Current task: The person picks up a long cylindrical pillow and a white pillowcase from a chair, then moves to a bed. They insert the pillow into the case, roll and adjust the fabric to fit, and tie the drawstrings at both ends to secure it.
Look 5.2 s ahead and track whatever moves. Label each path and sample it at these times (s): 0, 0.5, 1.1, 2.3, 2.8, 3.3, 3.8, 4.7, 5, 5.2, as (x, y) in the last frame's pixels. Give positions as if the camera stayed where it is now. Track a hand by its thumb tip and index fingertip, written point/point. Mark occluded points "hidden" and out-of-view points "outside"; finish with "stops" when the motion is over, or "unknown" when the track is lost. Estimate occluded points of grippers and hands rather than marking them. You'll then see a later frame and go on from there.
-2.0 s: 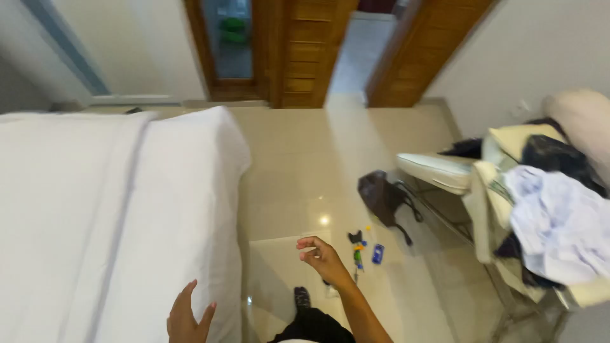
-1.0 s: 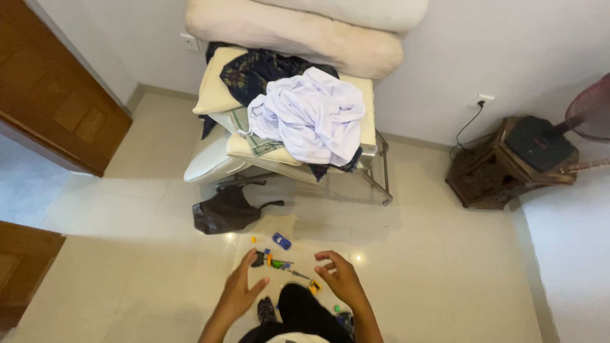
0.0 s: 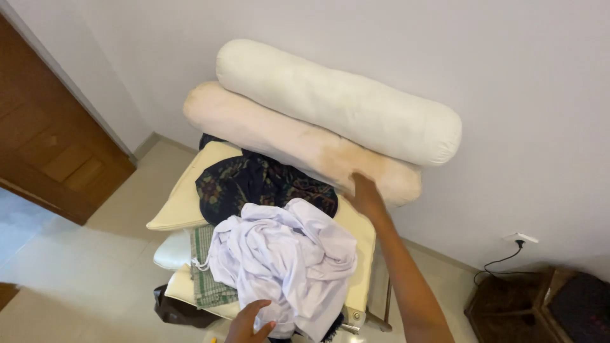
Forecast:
cream cylindrical bolster pillow: (338, 101) (341, 132) (288, 198) outside outside outside outside (272, 314) hidden hidden
white drawstring pillowcase: (286, 262) (286, 262) (286, 262) (371, 271) (361, 302) outside (144, 310) outside outside hidden
second white pillowcase: hidden hidden hidden (197, 322) (197, 322) (273, 306) (274, 286) (274, 286) (274, 286) hidden
right hand: (344, 198)/(349, 179) (359, 147)/(359, 150) (308, 214)/(325, 178) (449, 264)/(473, 253) (501, 252)/(513, 242) outside/(271, 297) (346, 210)/(351, 203) (331, 241)/(365, 265) outside unknown

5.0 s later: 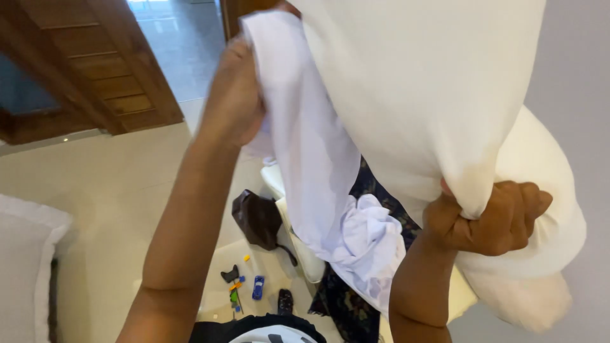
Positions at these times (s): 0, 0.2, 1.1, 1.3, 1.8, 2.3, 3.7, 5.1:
cream cylindrical bolster pillow: (448, 124) (223, 23) hidden hidden hidden hidden hidden hidden
white drawstring pillowcase: (310, 152) (161, 151) hidden outside outside outside hidden hidden
left hand: (271, 39)/(290, 37) outside unknown
right hand: (456, 167)/(473, 200) (296, 108)/(337, 128) unknown

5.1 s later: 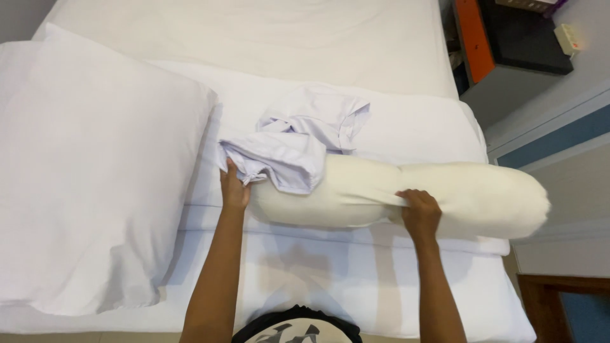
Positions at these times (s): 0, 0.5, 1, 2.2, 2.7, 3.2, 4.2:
cream cylindrical bolster pillow: (396, 195) (429, 246) (440, 254) (420, 258) (415, 257) (401, 257) (375, 259)
white drawstring pillowcase: (295, 138) (284, 147) (283, 158) (283, 159) (276, 151) (281, 156) (276, 157)
left hand: (228, 159)/(226, 155) (267, 224)/(244, 202) (265, 219)/(263, 216) (296, 264)/(291, 256) (292, 219)/(287, 222) (295, 221)/(286, 218) (279, 244)/(276, 241)
right hand: (407, 201)/(400, 196) (406, 258)/(410, 224) (349, 222)/(345, 204) (302, 241)/(312, 207) (356, 248)/(359, 229) (348, 229)/(350, 227) (304, 254)/(320, 215)

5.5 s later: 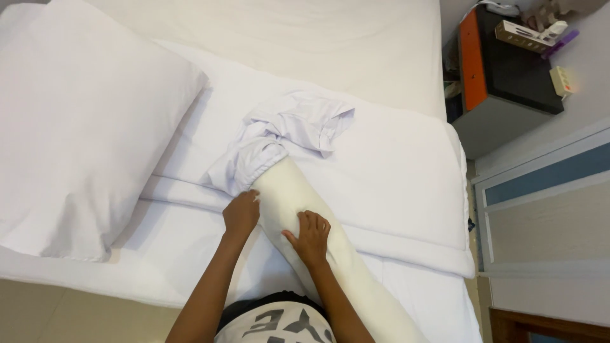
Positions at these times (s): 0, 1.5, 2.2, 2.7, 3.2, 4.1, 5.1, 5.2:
cream cylindrical bolster pillow: (329, 257) (396, 231) (364, 223) (364, 223) (361, 243) (363, 259) (361, 259) (364, 264)
white drawstring pillowcase: (272, 138) (282, 123) (278, 120) (276, 122) (268, 148) (264, 172) (245, 173) (248, 179)
left hand: (257, 202)/(257, 195) (248, 202)/(241, 215) (240, 214)/(225, 223) (250, 205)/(230, 215) (244, 192)/(236, 198) (250, 193)/(247, 196) (299, 214)/(296, 218) (329, 222)/(326, 227)
right hand: (279, 232)/(299, 216) (361, 238)/(362, 228) (327, 143)/(333, 148) (283, 165)/(280, 159) (266, 236)/(282, 193) (285, 205)/(298, 195) (280, 240)/(288, 229) (280, 241)/(289, 225)

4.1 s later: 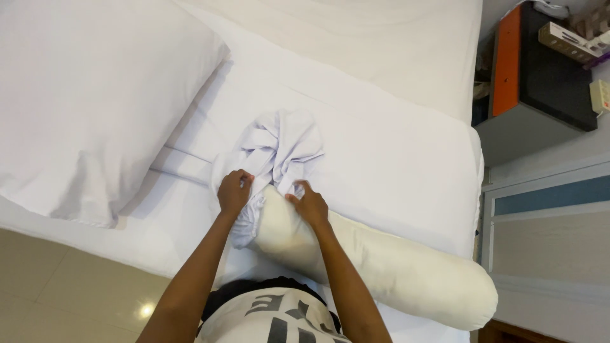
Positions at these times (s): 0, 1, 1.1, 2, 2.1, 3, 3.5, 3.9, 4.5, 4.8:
cream cylindrical bolster pillow: (362, 259) (360, 260) (362, 265) (357, 233) (360, 239) (356, 235) (367, 222) (353, 223) (330, 254) (331, 249)
white drawstring pillowcase: (272, 157) (251, 156) (254, 163) (270, 133) (278, 132) (269, 134) (271, 131) (264, 145) (252, 145) (257, 144)
left hand: (254, 177)/(250, 179) (302, 205)/(298, 208) (333, 217)/(328, 222) (256, 172)/(254, 173) (289, 177)/(285, 180) (243, 178)/(244, 178) (272, 176)/(275, 186) (279, 217)/(272, 212) (258, 187)/(242, 182) (279, 184)/(271, 190)
right hand: (289, 194)/(303, 184) (279, 229)/(288, 219) (279, 230)/(290, 215) (339, 198)/(348, 197) (335, 193)/(341, 201) (283, 225)/(301, 185) (314, 186)/(323, 181) (299, 188)/(308, 181) (288, 225)/(303, 212) (307, 208)/(315, 214)

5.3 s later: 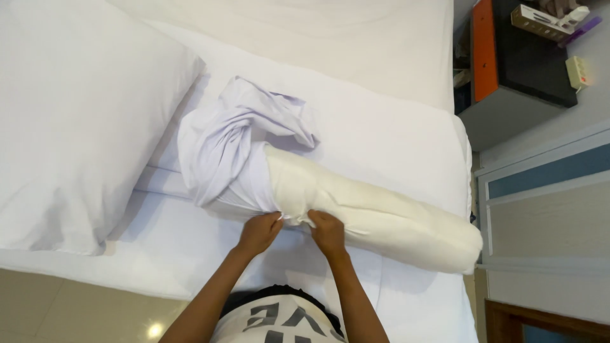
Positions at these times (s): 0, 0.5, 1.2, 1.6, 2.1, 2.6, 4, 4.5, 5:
cream cylindrical bolster pillow: (348, 210) (348, 227) (346, 227) (341, 245) (350, 249) (337, 246) (337, 256) (332, 253) (318, 248)
white drawstring pillowcase: (234, 138) (257, 147) (249, 160) (252, 173) (186, 172) (190, 180) (239, 175) (247, 181) (240, 164)
left hand: (280, 223)/(275, 229) (261, 176)/(248, 171) (274, 187)/(261, 197) (276, 177)/(276, 162) (191, 171)/(169, 161) (298, 198)/(291, 188) (312, 211)/(311, 208) (324, 223)/(317, 217) (297, 203)/(287, 198)
right hand: (310, 224)/(307, 215) (277, 208)/(293, 176) (303, 233)/(326, 188) (298, 260)/(313, 219) (299, 259)/(317, 219) (309, 237)/(310, 223) (296, 238)/(304, 218) (296, 242)/(294, 237) (310, 271)/(346, 246)

